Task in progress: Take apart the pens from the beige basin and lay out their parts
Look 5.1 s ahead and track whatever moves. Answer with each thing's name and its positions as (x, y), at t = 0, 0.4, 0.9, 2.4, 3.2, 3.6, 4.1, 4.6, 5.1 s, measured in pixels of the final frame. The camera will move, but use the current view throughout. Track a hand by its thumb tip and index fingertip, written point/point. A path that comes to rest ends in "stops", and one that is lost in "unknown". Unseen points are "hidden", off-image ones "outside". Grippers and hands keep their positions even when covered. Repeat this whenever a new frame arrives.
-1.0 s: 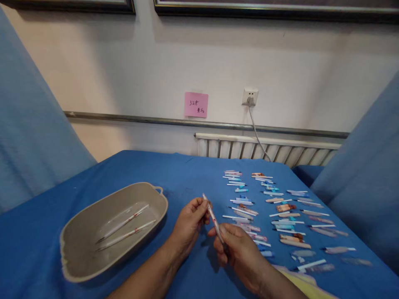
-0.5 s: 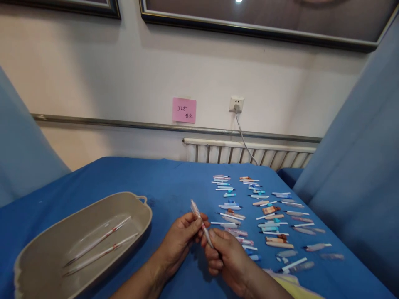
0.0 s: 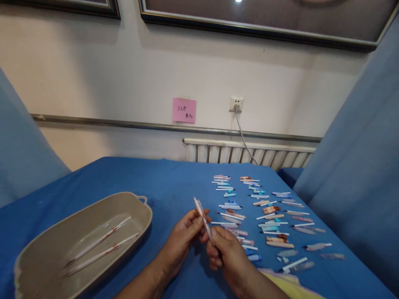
white and pink pen: (204, 220) (204, 221) (205, 221) (202, 224) (203, 223) (196, 222) (214, 239) (215, 237) (208, 241)
left hand: (205, 218)/(208, 216) (206, 219)/(208, 216) (207, 223)/(210, 216) (204, 219)/(209, 218) (205, 222)/(209, 219) (192, 207)/(192, 210) (194, 210)/(197, 207) (199, 214)/(200, 211) (207, 221)/(208, 227)
right hand: (211, 228)/(206, 243) (210, 228)/(206, 242) (211, 228)/(208, 242) (211, 231)/(207, 244) (211, 231)/(207, 243) (206, 237)/(202, 250) (214, 227)/(209, 236) (214, 225)/(208, 235) (211, 232)/(203, 246)

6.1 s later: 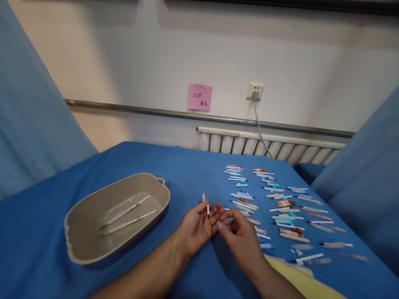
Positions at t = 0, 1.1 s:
white and pink pen: (217, 218) (222, 211)
left hand: (212, 202)/(212, 208) (230, 208)/(231, 207)

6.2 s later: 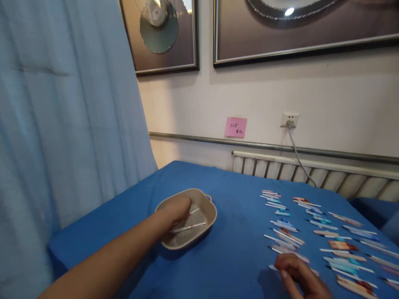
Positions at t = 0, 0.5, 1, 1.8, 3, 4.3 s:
white and pink pen: (189, 228) (202, 216) (217, 202) (275, 228) (278, 229) (275, 229)

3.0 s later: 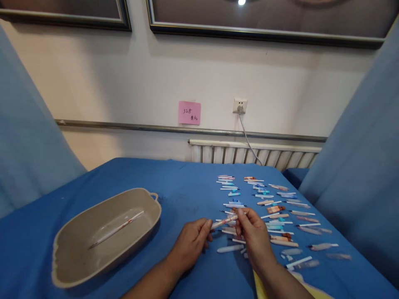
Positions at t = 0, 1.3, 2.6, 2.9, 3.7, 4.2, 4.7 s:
white and pink pen: (224, 222) (221, 222) (213, 212) (214, 212) (210, 222) (201, 220) (202, 221)
left hand: (213, 223)/(214, 238) (217, 227)/(214, 228) (208, 215)/(206, 227) (209, 215)/(207, 227) (216, 225)/(214, 223) (207, 221)/(206, 222) (211, 222)/(207, 225)
right hand: (239, 209)/(236, 217) (241, 208)/(238, 216) (267, 199)/(265, 205) (247, 206)/(245, 208) (247, 205)/(248, 215) (232, 214)/(232, 225) (230, 215)/(230, 224)

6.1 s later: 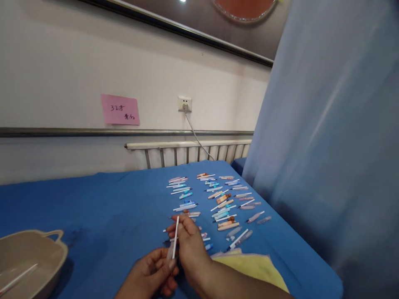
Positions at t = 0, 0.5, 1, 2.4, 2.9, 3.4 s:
white and pink pen: (173, 245) (167, 254) (159, 252) (216, 174) (216, 174) hidden
right hand: (175, 220)/(173, 220) (169, 227)/(169, 226) (151, 262)/(157, 260) (221, 178)/(221, 176) (222, 176)/(224, 176) (199, 175)/(197, 180)

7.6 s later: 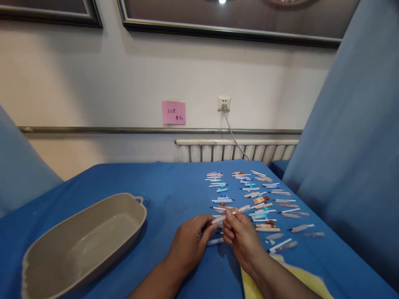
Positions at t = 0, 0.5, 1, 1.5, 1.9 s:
left hand: (216, 226)/(218, 226) (219, 230)/(216, 234) (222, 226)/(217, 244) (221, 221)/(218, 240) (217, 217)/(220, 238)

